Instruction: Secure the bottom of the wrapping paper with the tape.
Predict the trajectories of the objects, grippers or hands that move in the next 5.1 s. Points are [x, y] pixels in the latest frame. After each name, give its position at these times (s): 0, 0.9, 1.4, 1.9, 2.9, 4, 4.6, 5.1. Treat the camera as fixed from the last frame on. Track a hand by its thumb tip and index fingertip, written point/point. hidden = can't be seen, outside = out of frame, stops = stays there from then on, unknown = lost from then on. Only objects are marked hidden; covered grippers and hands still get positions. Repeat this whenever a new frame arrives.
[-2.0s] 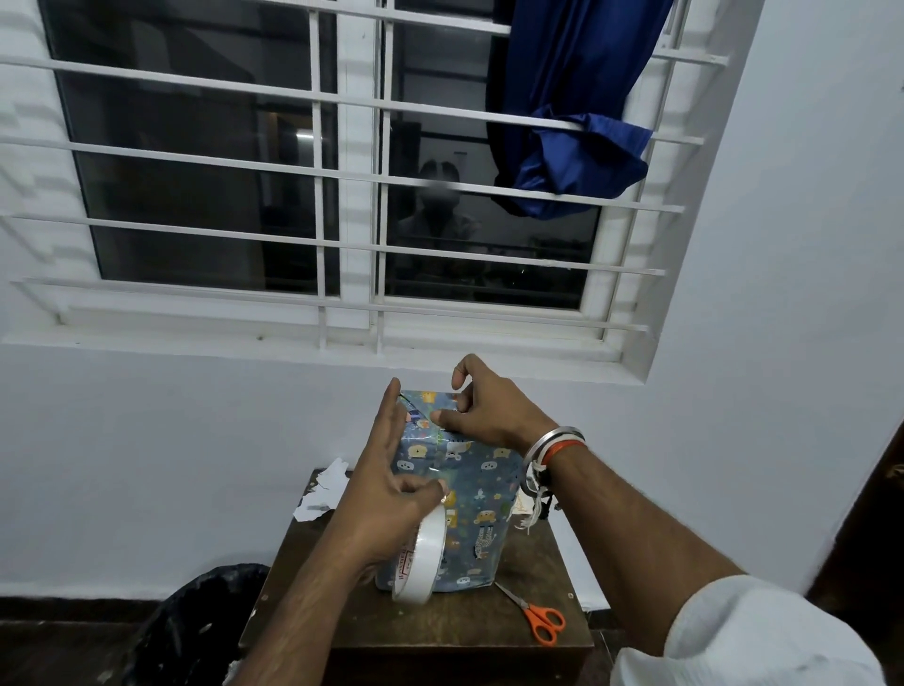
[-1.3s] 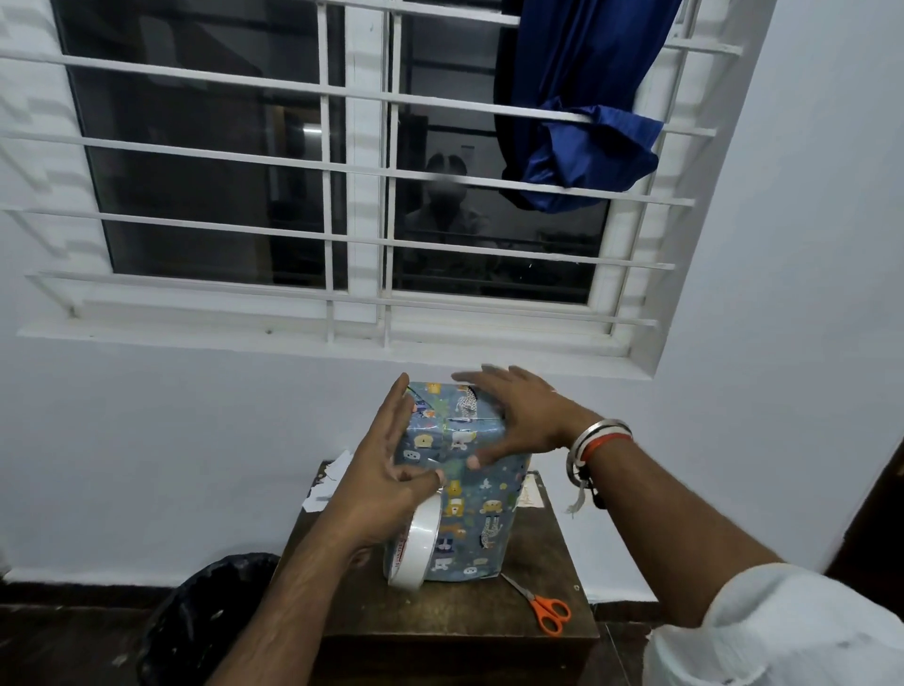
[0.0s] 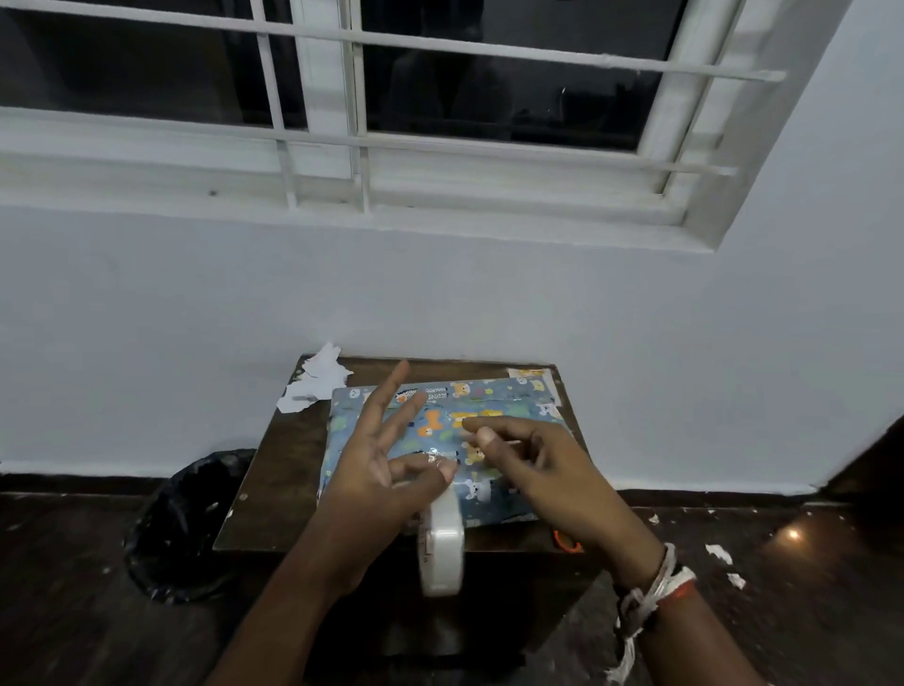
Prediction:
roll of clear tape: [441, 543] [441, 561] [437, 553] [429, 545] [414, 547] [406, 579] stops
orange-handled scissors: [565, 540] [565, 540] [565, 540] [565, 540] [567, 455] [512, 534] stops
left hand: [455, 472]/[417, 365] [469, 485]/[460, 415] [466, 485]/[448, 421] [464, 468]/[446, 407] [453, 474]/[467, 433] [460, 514]/[483, 471] stops
right hand: [476, 435]/[461, 426] [469, 445]/[466, 449] [464, 443]/[483, 428] [588, 501]/[600, 481] [544, 483]/[551, 495] [509, 556]/[505, 570] stops

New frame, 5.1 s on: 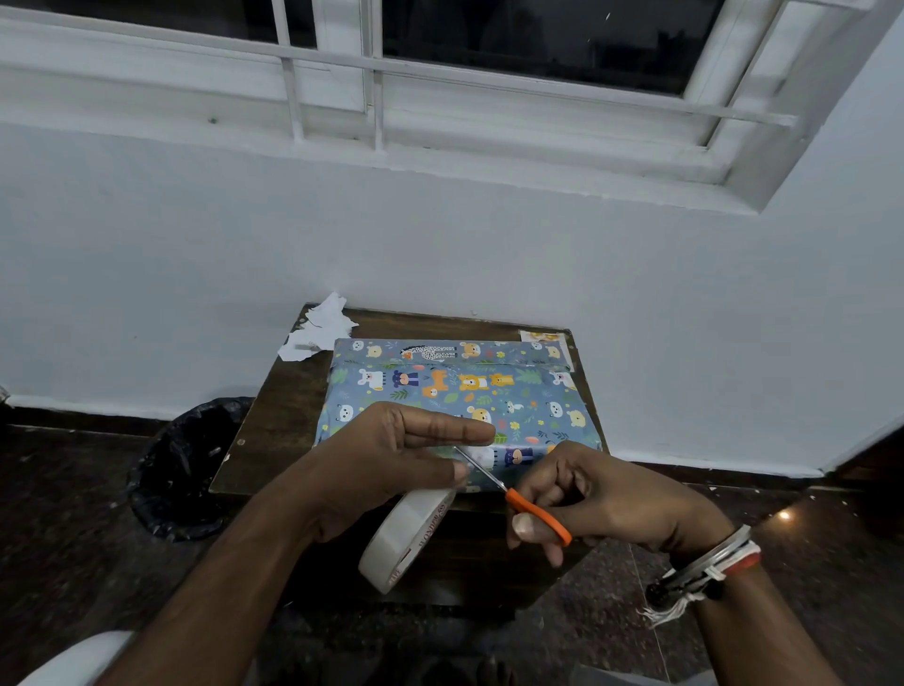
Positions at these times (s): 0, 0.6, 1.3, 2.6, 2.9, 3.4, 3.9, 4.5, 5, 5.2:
roll of clear tape: [405, 537] [407, 540] [399, 534] [402, 497] [422, 490] [438, 464] [445, 470] [442, 473] [432, 462] [435, 467]
orange-handled scissors: [517, 499] [517, 498] [503, 511] [493, 417] stops
left hand: [460, 474]/[487, 435] [461, 478]/[487, 443] [452, 473]/[480, 418] [445, 431]/[427, 316] [465, 425]/[440, 301] [471, 403]/[425, 307] [477, 398]/[426, 311] [479, 405]/[429, 317] [461, 396]/[427, 296] [455, 406]/[426, 296]
right hand: [510, 522]/[509, 537] [519, 523]/[514, 537] [502, 541]/[483, 535] [471, 353]/[469, 352] [462, 346]/[472, 340] [500, 340]/[523, 310] [497, 348]/[510, 312] [489, 356]/[512, 318] [478, 341]/[459, 347] [464, 356]/[451, 383]

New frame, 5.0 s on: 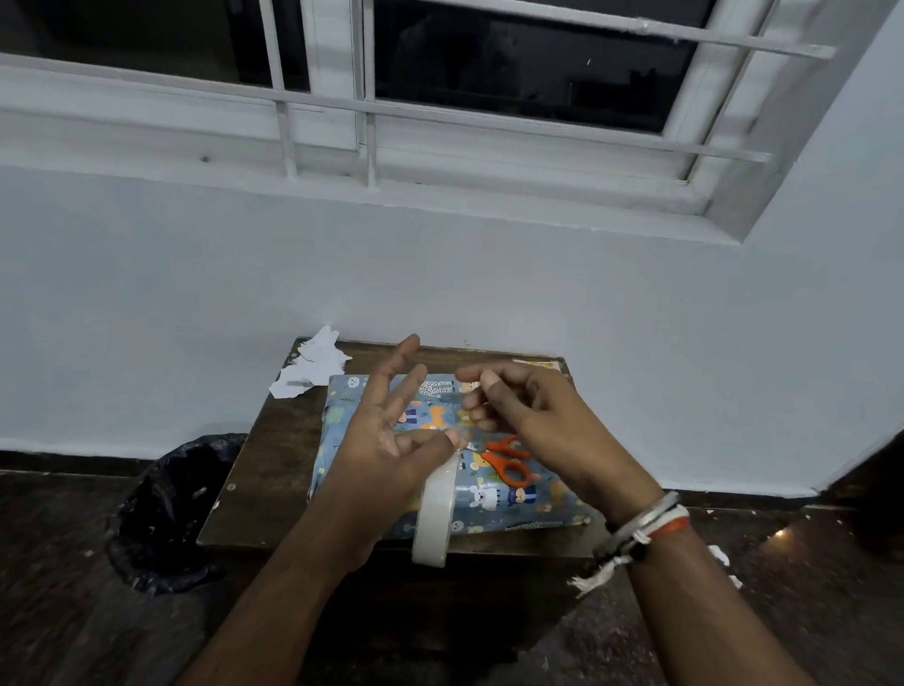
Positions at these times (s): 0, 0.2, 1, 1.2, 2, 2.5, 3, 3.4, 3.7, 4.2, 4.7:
roll of clear tape: [436, 509] [440, 515] [441, 519] [433, 516] [416, 508] [410, 512] [400, 513] [384, 517] [384, 523] [395, 540] [396, 543]
orange-handled scissors: [501, 458] [501, 458] hidden hidden hidden hidden [494, 455] [505, 431] [504, 479] [495, 493] [497, 492]
left hand: [464, 438]/[427, 336] [458, 448]/[427, 337] [458, 447]/[452, 378] [454, 438]/[444, 378] [439, 433]/[428, 381] [437, 446]/[423, 377] [447, 430]/[432, 372] [421, 439]/[428, 377] [423, 441]/[444, 404] [437, 465]/[458, 426] [439, 464]/[460, 423]
right hand: [479, 380]/[459, 385] [466, 398]/[453, 424] [454, 419]/[452, 426] [454, 415]/[453, 423] [451, 405]/[449, 405] [444, 407]/[455, 394] [501, 459]/[497, 433] [496, 472]/[508, 448] [494, 500]/[496, 523] [490, 520]/[493, 535] [494, 521]/[502, 533]

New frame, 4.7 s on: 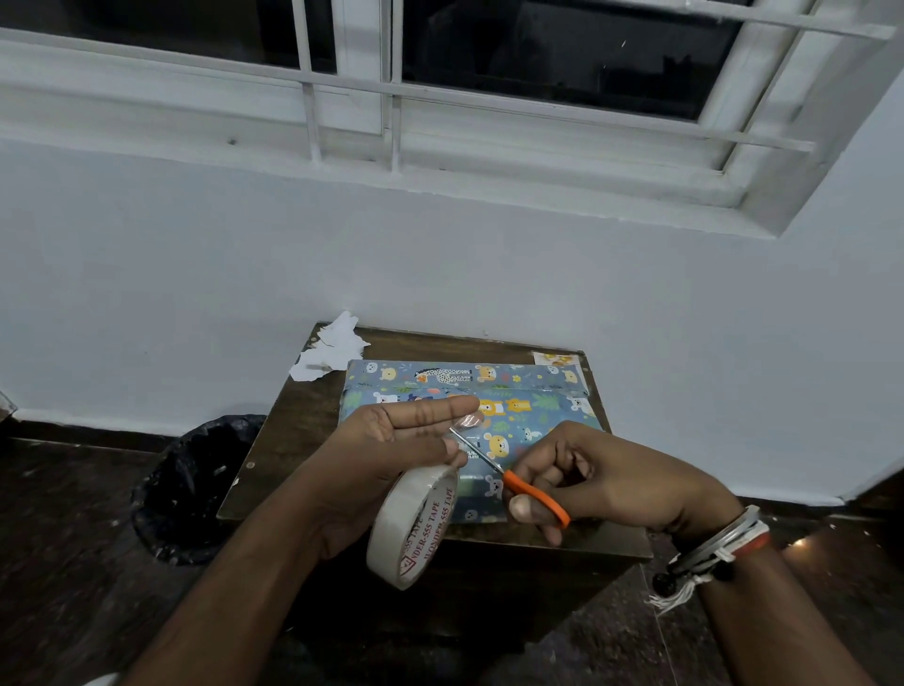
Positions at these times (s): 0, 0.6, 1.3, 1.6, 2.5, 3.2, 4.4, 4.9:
roll of clear tape: [411, 526] [417, 531] [407, 521] [389, 504] [369, 502] [361, 485] [393, 473] [418, 484]
orange-handled scissors: [514, 481] [515, 481] [515, 483] [527, 406] hidden [497, 400] stops
left hand: [456, 450]/[479, 411] [458, 459]/[481, 417] [451, 453]/[456, 381] [438, 439]/[420, 350] [403, 432]/[378, 332] [378, 411]/[347, 342] [405, 406]/[373, 311] [437, 416]/[421, 331]
right hand: [510, 510]/[518, 523] [509, 502]/[515, 525] [512, 508]/[494, 491] [523, 410]/[544, 410] [407, 365]/[429, 349] [413, 373]/[442, 342] [394, 360]/[389, 385] [427, 394]/[426, 399]

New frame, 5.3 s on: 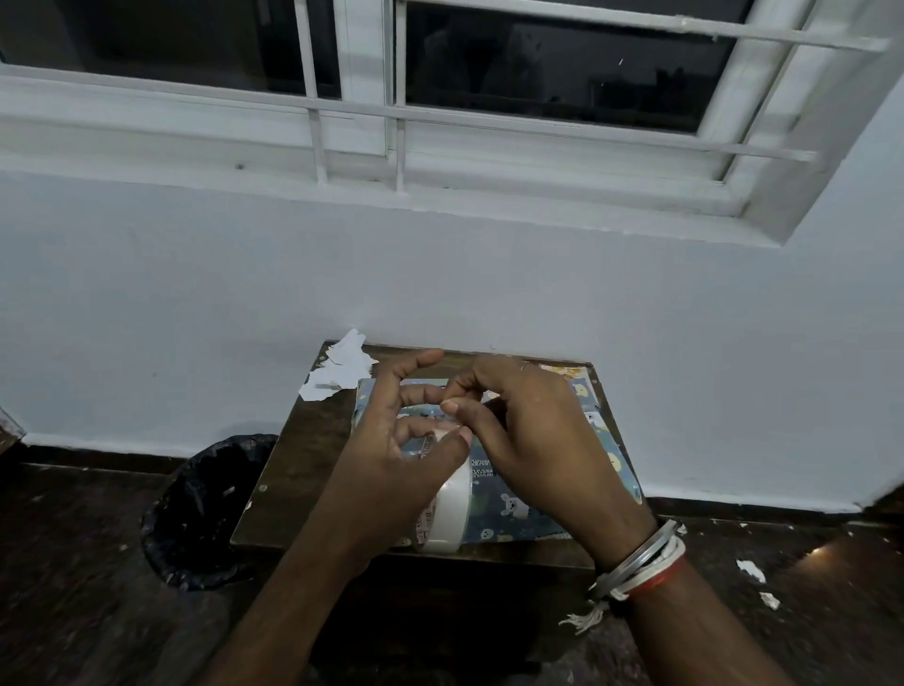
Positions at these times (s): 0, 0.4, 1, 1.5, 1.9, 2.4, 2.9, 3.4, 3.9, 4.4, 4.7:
roll of clear tape: [445, 506] [434, 513] [415, 522] [416, 521] [410, 525] [403, 534] [414, 550] [413, 554] [415, 555] [406, 539] [395, 506]
orange-handled scissors: [515, 421] [515, 421] [515, 421] [516, 422] [519, 440] [520, 466] [516, 507] [514, 502] [514, 499] [505, 492] [532, 422]
left hand: [468, 434]/[447, 362] [449, 441]/[429, 365] [459, 452]/[433, 363] [458, 456]/[473, 413] [440, 439]/[458, 411] [447, 457]/[461, 420] [462, 479]/[478, 437] [463, 482]/[479, 438] [461, 483]/[479, 435] [439, 465]/[449, 399] [424, 447]/[406, 370]
right hand: [457, 393]/[454, 398] [458, 387]/[455, 391] [512, 432]/[527, 422] [534, 422]/[537, 417] [523, 447]/[524, 422] [514, 489]/[525, 500] [513, 526]/[519, 541] [519, 532]/[519, 538] [517, 524]/[522, 535] [502, 517]/[500, 496] [531, 427]/[553, 434]

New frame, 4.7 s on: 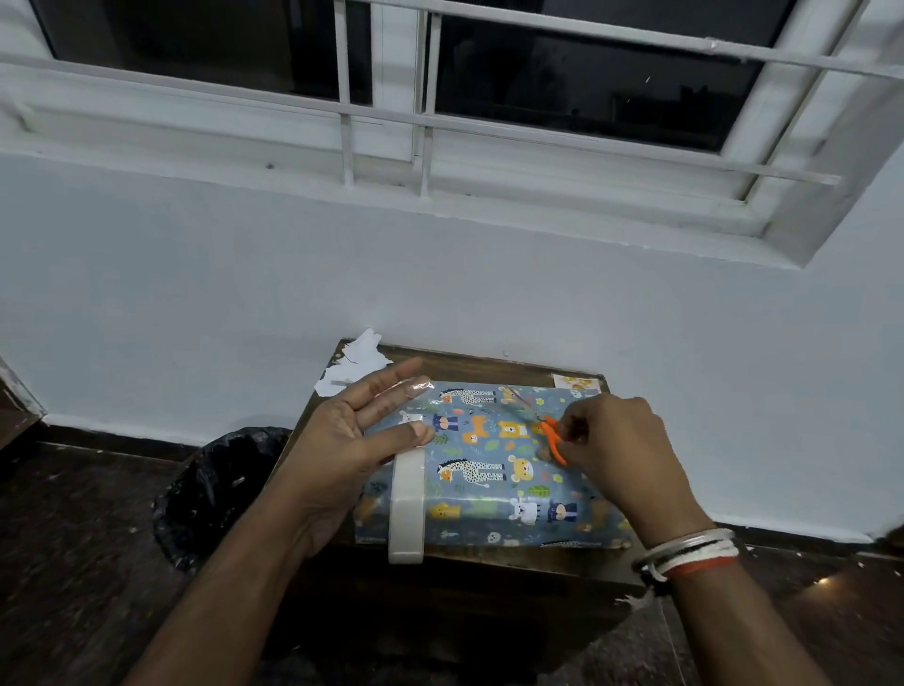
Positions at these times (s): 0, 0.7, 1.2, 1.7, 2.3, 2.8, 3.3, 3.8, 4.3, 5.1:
roll of clear tape: [408, 502] [445, 513] [522, 533] [529, 523] [525, 522] [512, 502] [498, 505] [499, 502] [473, 504] [450, 499]
left hand: [440, 446]/[424, 371] [472, 446]/[453, 355] [554, 467]/[520, 355] [554, 457]/[514, 363] [552, 454]/[509, 364] [531, 439]/[494, 355] [516, 437]/[497, 355] [528, 448]/[521, 382] [511, 444]/[493, 369] [492, 429]/[477, 362]
right hand: [542, 434]/[565, 443] [471, 385]/[478, 372] [567, 380]/[602, 360] [568, 395]/[601, 375] [551, 404]/[583, 376] [564, 389]/[568, 377] [502, 419]/[497, 425] [509, 400]/[506, 403] [510, 392]/[508, 399] [553, 405]/[560, 411]

